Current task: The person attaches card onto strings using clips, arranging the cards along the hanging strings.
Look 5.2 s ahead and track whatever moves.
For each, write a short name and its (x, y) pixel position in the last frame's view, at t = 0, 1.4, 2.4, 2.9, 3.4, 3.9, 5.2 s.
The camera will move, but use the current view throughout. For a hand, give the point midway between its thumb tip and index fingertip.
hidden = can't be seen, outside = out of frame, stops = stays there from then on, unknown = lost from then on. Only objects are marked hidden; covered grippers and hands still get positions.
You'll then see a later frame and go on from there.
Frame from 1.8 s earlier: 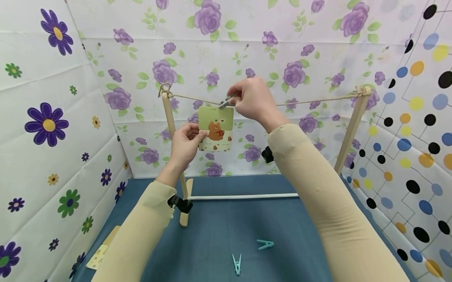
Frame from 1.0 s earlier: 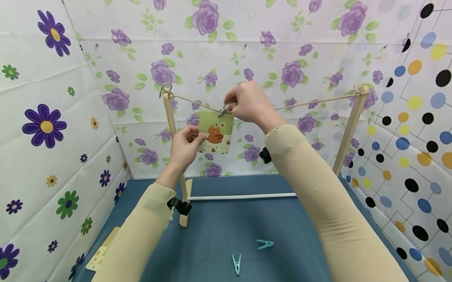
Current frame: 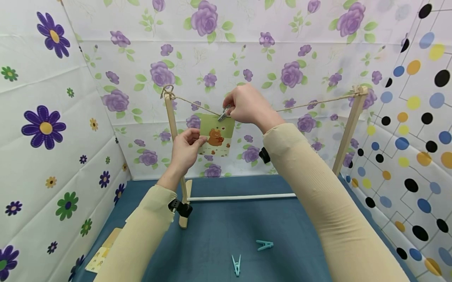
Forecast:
left hand: (203, 136) (204, 136) (199, 147) (197, 172) (196, 188) (182, 207) (149, 206)
right hand: (225, 112) (227, 109) (236, 141) (239, 163) (239, 177) (247, 197) (254, 234)

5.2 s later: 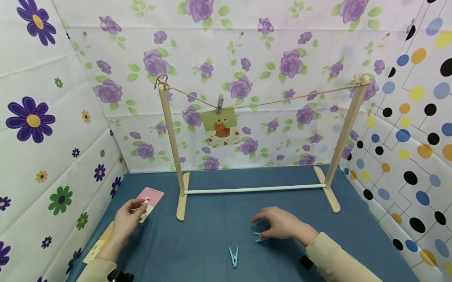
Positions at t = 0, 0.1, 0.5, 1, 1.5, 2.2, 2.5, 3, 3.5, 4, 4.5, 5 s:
right hand: (252, 227) (252, 228) (251, 231) (250, 234) (249, 236) (251, 240) (252, 240) (252, 240) stops

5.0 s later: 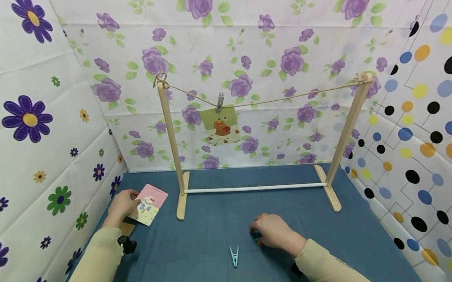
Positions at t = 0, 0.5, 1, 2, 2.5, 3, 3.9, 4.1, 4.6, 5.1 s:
pink cartoon card: (148, 204) (149, 202) (152, 201) (158, 203) (160, 204) (162, 205) (171, 205) (173, 206) (179, 207) (186, 207)
teal clothespin: (257, 234) (257, 233) (258, 230) (262, 227) (264, 226) (265, 225) (264, 221) (264, 220) (265, 215) (269, 209)
left hand: (139, 196) (139, 195) (142, 197) (146, 200) (149, 201) (151, 203) (159, 203) (161, 203) (168, 204) (173, 203)
right hand: (252, 236) (252, 234) (252, 232) (255, 226) (258, 225) (260, 223) (260, 217) (261, 218) (263, 215) (266, 209)

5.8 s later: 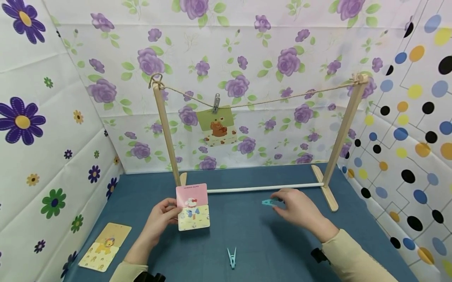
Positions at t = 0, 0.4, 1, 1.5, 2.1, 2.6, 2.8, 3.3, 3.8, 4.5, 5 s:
pink cartoon card: (193, 207) (199, 206) (211, 203) (219, 199) (221, 198) (226, 196) (229, 195) (234, 193) (239, 189) (245, 181) (250, 171)
teal clothespin: (270, 203) (272, 199) (275, 196) (281, 192) (283, 191) (287, 189) (288, 187) (292, 181) (296, 173) (299, 162) (301, 150)
left hand: (180, 204) (186, 203) (198, 200) (205, 198) (207, 197) (211, 194) (215, 193) (219, 191) (224, 187) (230, 179) (235, 170)
right hand: (267, 203) (270, 200) (273, 196) (280, 192) (283, 190) (287, 188) (288, 185) (293, 179) (297, 171) (301, 160) (303, 148)

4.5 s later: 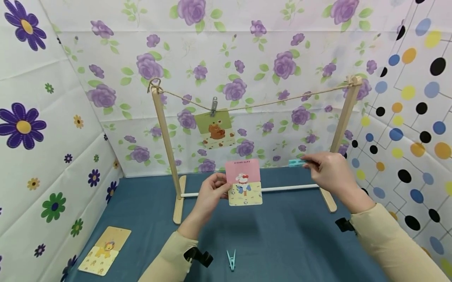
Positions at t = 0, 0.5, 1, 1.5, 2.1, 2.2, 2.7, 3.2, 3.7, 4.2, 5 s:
pink cartoon card: (244, 183) (248, 173) (250, 166) (251, 161) (254, 153) (254, 151) (257, 143) (257, 136) (259, 133) stops
teal clothespin: (297, 163) (298, 151) (296, 146) (294, 143) (288, 133) (287, 131) (286, 116) (277, 105) (274, 99) (269, 100) (267, 105)
left hand: (228, 180) (233, 172) (234, 167) (235, 161) (239, 154) (239, 152) (241, 143) (242, 137) (244, 133) stops
right hand: (298, 161) (300, 149) (300, 145) (296, 141) (291, 130) (289, 128) (289, 113) (279, 101) (275, 95) (272, 98) (270, 103)

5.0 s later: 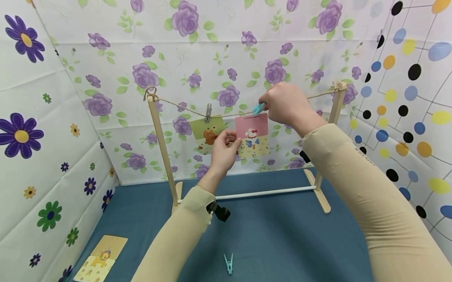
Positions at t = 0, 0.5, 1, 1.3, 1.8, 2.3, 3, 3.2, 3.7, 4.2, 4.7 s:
teal clothespin: (258, 110) (256, 113) (257, 114) (257, 117) (257, 119) (258, 120) (257, 121) (257, 121) (257, 116) stops
right hand: (261, 108) (259, 110) (259, 111) (258, 114) (257, 119) (257, 120) (257, 120) (258, 120) (250, 116) (249, 114) (255, 130)

